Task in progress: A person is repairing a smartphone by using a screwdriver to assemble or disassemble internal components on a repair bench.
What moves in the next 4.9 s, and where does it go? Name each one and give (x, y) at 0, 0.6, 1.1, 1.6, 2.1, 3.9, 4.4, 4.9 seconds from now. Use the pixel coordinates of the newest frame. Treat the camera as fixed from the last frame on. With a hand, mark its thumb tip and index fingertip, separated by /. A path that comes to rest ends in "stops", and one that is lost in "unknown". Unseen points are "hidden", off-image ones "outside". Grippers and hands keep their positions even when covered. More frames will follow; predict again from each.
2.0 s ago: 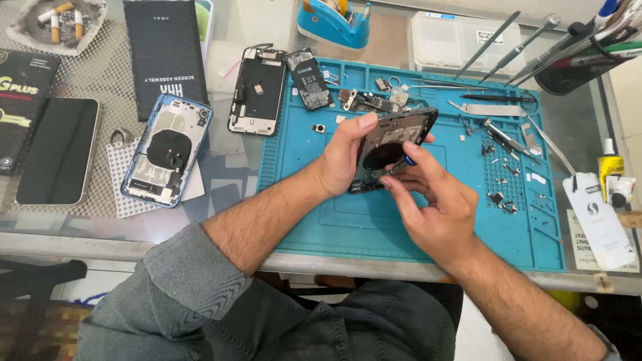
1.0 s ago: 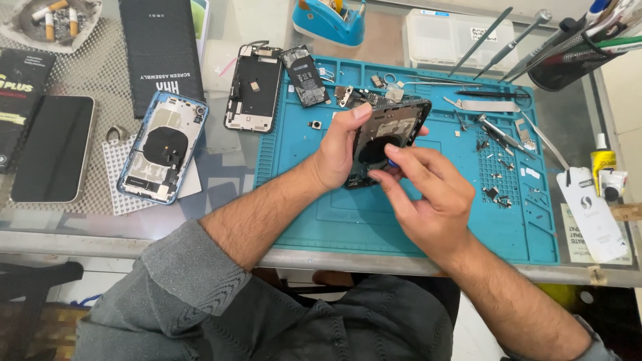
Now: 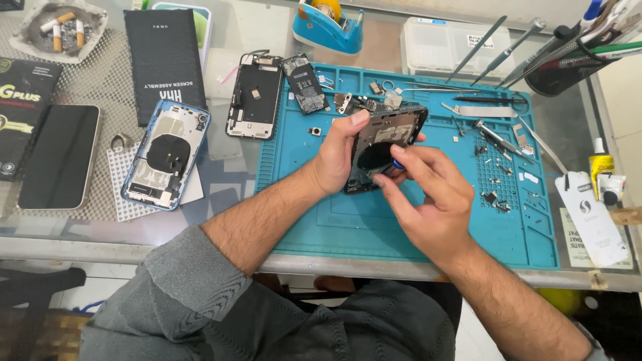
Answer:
black phone housing: (383, 148) (384, 149) (383, 150) (383, 149) (329, 88) (340, 108) (368, 148) (374, 154)
precision screwdriver with blue cap: (387, 168) (389, 168) (392, 166) (390, 166) (407, 156) hidden hidden hidden
left hand: (363, 119)/(420, 125) (366, 114)/(417, 119) (360, 115)/(397, 131) (374, 106)/(413, 126) (284, 53)/(354, 45) (300, 60)/(368, 60) (351, 96)/(407, 120) (358, 105)/(413, 122)
right hand: (385, 173)/(394, 147) (387, 177)/(395, 146) (384, 179)/(403, 141) (383, 179)/(403, 141) (394, 174)/(414, 130) (591, 239)/(596, 225) unknown

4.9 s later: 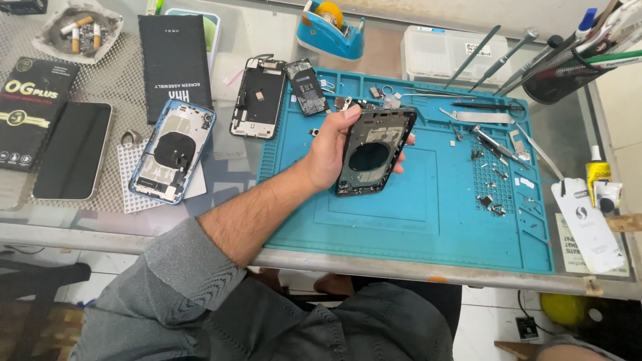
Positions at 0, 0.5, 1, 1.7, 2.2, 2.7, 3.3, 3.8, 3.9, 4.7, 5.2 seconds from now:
black phone housing: (374, 152) (371, 149) (361, 121) (422, 160) (412, 163) (412, 165) (416, 172) (412, 171) (408, 158) (406, 163) (395, 182)
precision screwdriver with blue cap: hidden hidden (420, 182) (513, 121) (496, 138) (500, 138) (495, 137) (488, 136) (479, 136) (458, 154) (435, 164)
left hand: (360, 105)/(412, 123) (356, 100)/(406, 118) (309, 90)/(380, 78) (401, 138)/(426, 148) (408, 144)/(427, 144) (390, 142)/(392, 174) (395, 149)/(412, 157) (389, 134)/(404, 155) (382, 127)/(399, 146) (348, 88)/(358, 61) (353, 96)/(360, 97)

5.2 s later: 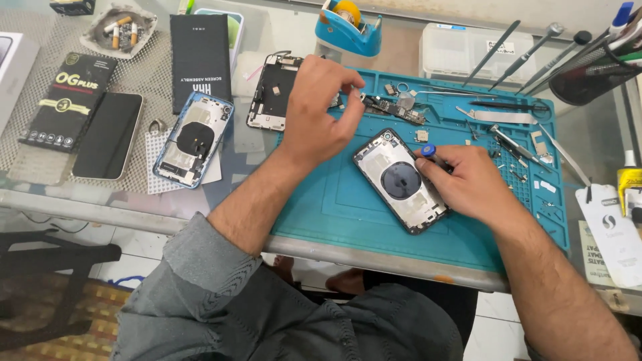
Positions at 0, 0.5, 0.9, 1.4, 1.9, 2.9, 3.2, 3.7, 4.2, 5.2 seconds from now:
black phone housing: (400, 180) (399, 186) (399, 188) (394, 193) stops
blue phone housing: (194, 139) (194, 139) (194, 139) (194, 139) (194, 139) (194, 139) (197, 136) (203, 133) (260, 146) (258, 149)
precision screwdriver with blue cap: (442, 163) (436, 166) (434, 168) (436, 153) (416, 118) (409, 134) (405, 136) (406, 136) (405, 135) (354, 119)
left hand: (354, 89)/(360, 91) (347, 89)/(354, 92) (352, 94)/(358, 97) (356, 97)/(361, 101) (345, 106)/(358, 106) (215, 167)/(150, 140) (216, 161)/(165, 128) (222, 164)/(201, 140) (244, 169)/(256, 124) (266, 173)/(244, 133)
right hand: (421, 160)/(415, 163) (414, 166)/(435, 187) (414, 169)/(434, 189) (420, 161)/(424, 160) (407, 129)/(413, 109) (392, 144)/(405, 124) (392, 145)/(403, 125) (392, 145)/(403, 124) (393, 142)/(404, 117) (344, 130)/(347, 110)

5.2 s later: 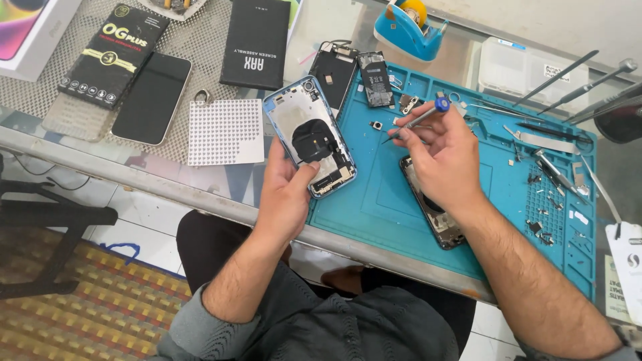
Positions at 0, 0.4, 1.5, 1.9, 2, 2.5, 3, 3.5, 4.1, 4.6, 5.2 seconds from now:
blue phone housing: (310, 137) (314, 138) (343, 180) (339, 128) (338, 123) (316, 126) (317, 135) stops
precision screwdriver with blue cap: (415, 121) (406, 127) (420, 151) (422, 147) (414, 153) (433, 116) (415, 127) (408, 130) stops
left hand: (315, 163)/(297, 119) (321, 169)/(301, 118) (327, 154)/(350, 152) (266, 140)/(308, 125) (285, 151)/(309, 117) (327, 162)/(300, 106) (325, 169)/(303, 114) stops
right hand: (402, 131)/(411, 112) (395, 136)/(402, 118) (404, 142)/(387, 150) (396, 153)/(387, 141) (386, 158)/(379, 147) (420, 119)/(409, 106) (397, 136)/(406, 112) (391, 138)/(400, 123) stops

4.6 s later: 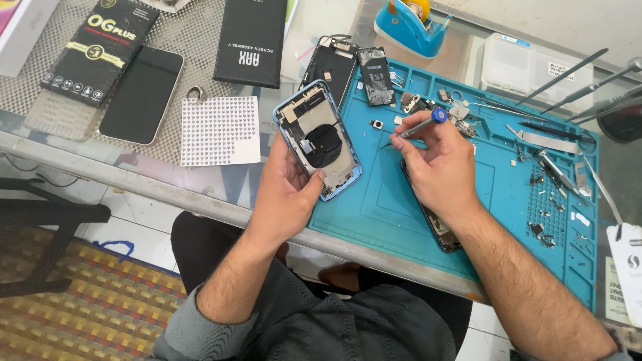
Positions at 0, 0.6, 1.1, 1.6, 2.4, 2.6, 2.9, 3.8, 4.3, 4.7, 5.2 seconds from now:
blue phone housing: (317, 140) (318, 140) (318, 140) (318, 139) (318, 139) (318, 139) (318, 140) (320, 140) (324, 140) (348, 147) (360, 150)
precision screwdriver with blue cap: (412, 130) (411, 129) (412, 130) (419, 132) (418, 133) (418, 133) (417, 135) (417, 137) (423, 136) (395, 156) (376, 168)
left hand: (324, 174)/(302, 117) (325, 175)/(305, 118) (325, 174)/(305, 118) (324, 174)/(303, 117) (324, 174)/(302, 116) (325, 174)/(305, 117) (325, 173)/(306, 118) (327, 174)/(306, 119) (328, 175)/(311, 118) (333, 177)/(330, 123) (335, 183)/(337, 137)
right hand: (397, 139)/(405, 121) (395, 138)/(403, 121) (396, 138)/(404, 120) (404, 140)/(412, 118) (405, 143)/(411, 119) (405, 144)/(411, 120) (404, 144)/(410, 120) (405, 149)/(407, 121) (407, 147)/(418, 112) (380, 175)/(424, 119) (363, 181)/(390, 144)

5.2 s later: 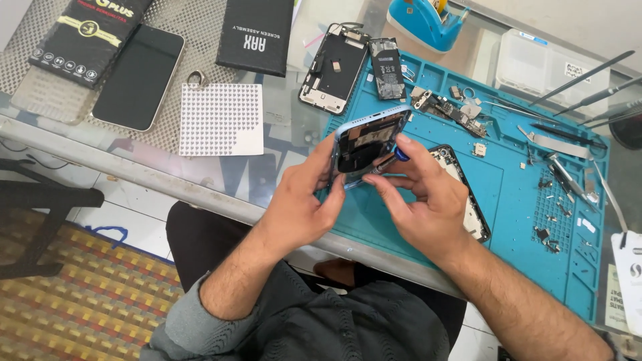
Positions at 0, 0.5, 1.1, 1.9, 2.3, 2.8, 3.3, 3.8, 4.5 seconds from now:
blue phone housing: (369, 145) (371, 145) (369, 145) (368, 144) (368, 144) (367, 143) (358, 139) (334, 128) (335, 127)
precision screwdriver with blue cap: (385, 164) (381, 164) (380, 164) (377, 166) (377, 166) (377, 169) (424, 148) (414, 126) (411, 123)
left hand: (342, 179)/(347, 130) (342, 178)/(346, 129) (342, 178)/(345, 131) (342, 179)/(344, 132) (342, 179)/(345, 131) (343, 178)/(346, 130) (340, 173)/(340, 126) (330, 166)/(324, 118) (331, 163)/(327, 119)
right hand: (371, 178)/(402, 140) (368, 179)/(396, 142) (366, 178)/(393, 141) (374, 172)/(387, 144) (374, 170)/(389, 144) (373, 171)/(385, 148) (414, 150)/(454, 117) (398, 144)/(435, 89) (395, 140)/(432, 94)

